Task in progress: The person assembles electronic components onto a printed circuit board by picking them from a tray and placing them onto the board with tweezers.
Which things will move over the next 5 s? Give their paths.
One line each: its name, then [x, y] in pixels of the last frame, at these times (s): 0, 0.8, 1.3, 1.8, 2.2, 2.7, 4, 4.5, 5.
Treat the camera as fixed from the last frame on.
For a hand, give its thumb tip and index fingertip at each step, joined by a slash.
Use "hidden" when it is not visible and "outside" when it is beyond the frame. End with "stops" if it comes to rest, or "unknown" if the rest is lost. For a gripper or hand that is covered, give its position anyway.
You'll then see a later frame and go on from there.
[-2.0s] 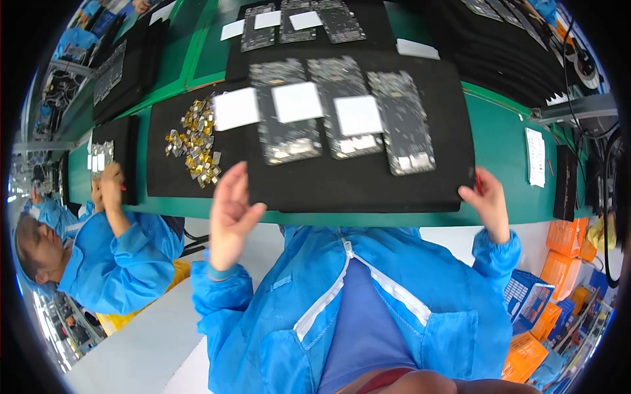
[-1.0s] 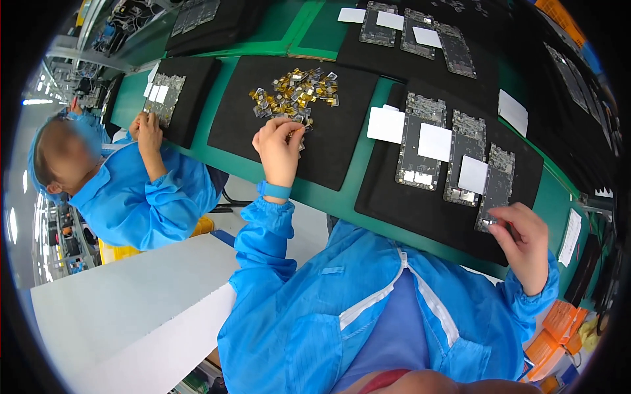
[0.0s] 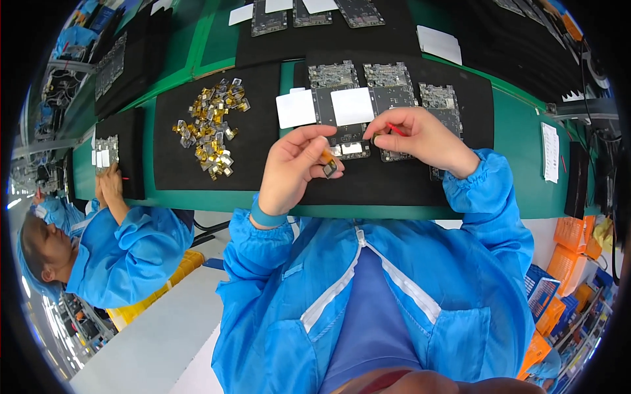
circuit board with white label: [443, 118] [443, 118] [443, 118] [443, 118] [443, 118] [443, 118] [443, 118] [450, 123] [457, 113]
small red pick tool: [396, 129] hidden hidden hidden [365, 147] [370, 136] [445, 125] [431, 133] [417, 139]
small component with gold flex cable: [328, 162] [355, 137] [346, 138] [350, 139] stops
small component with gold flex cable: hidden [318, 152] hidden hidden hidden [320, 149] [421, 129] [429, 177] [406, 140]
left hand: [321, 141]/[334, 130] [346, 147]/[341, 144] [347, 165]/[338, 134] [349, 166]/[342, 140] [349, 167]/[343, 146] [339, 155]/[331, 118] [390, 147]/[391, 127] [377, 172]/[387, 162] [387, 169]/[387, 140]
right hand: [375, 146]/[366, 139] [362, 131]/[352, 125] [359, 140]/[356, 133] [363, 139]/[354, 127] [365, 150]/[351, 131] [362, 156]/[349, 124] [425, 138]/[429, 133] [437, 190]/[436, 184] [406, 146]/[409, 142]

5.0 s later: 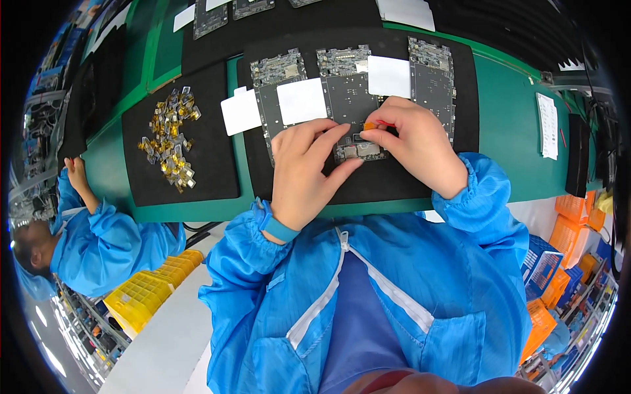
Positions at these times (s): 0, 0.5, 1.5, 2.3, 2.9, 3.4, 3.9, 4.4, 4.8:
small red pick tool: [383, 125] [382, 131] [381, 143] hidden hidden [430, 130] [453, 120] [452, 128] [450, 135]
small component with gold flex cable: [367, 129] [364, 138] [363, 139] [376, 140] [376, 140] hidden hidden hidden hidden
small component with gold flex cable: hidden hidden hidden hidden [185, 166] [388, 138] [432, 125] [433, 128] [437, 126]
left hand: [350, 163]/[345, 131] [360, 167]/[359, 137] [359, 166]/[360, 140] [189, 146]/[180, 146] [176, 168]/[179, 163] [377, 161]/[377, 145] [421, 152]/[427, 123] [419, 150]/[430, 126] [423, 149]/[431, 130]
right hand: [369, 135]/[373, 129] [376, 140]/[377, 133] [382, 159]/[359, 119] [387, 128]/[385, 62] [317, 199]/[309, 189] [400, 140]/[400, 130] [441, 125]/[441, 120] [444, 132]/[442, 127] [442, 149]/[438, 116]

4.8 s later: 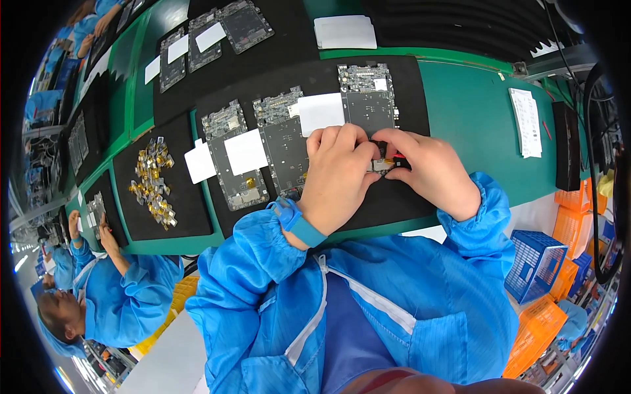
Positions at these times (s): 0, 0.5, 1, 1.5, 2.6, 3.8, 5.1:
circuit board with white label: [370, 114] [367, 123] [324, 121] stops
small red pick tool: [398, 158] hidden hidden hidden [267, 163] [263, 162] [257, 187]
left hand: [371, 176]/[374, 157] [325, 192]/[302, 170] [177, 225]/[166, 221] [176, 187]/[168, 184] [170, 207]/[169, 196] [261, 206]/[246, 191] [268, 205]/[250, 183]
right hand: [393, 172]/[380, 141] [407, 167]/[402, 137] [327, 187]/[332, 179] [217, 260]/[198, 249] [253, 183]/[256, 176] [256, 178]/[257, 171] [267, 185]/[264, 181]

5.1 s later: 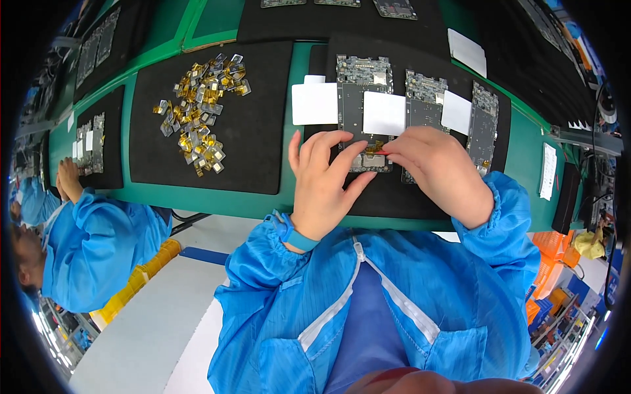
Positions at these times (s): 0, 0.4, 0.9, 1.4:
small red pick tool: [384, 153] [380, 154] [421, 133] [425, 159]
left hand: [365, 175]/[364, 146] [366, 175]/[364, 147] [311, 157]/[290, 130] [218, 145]/[210, 137]
right hand: [399, 155]/[397, 149] [399, 162]/[396, 156] [431, 140]/[427, 130] [437, 163]/[425, 152]

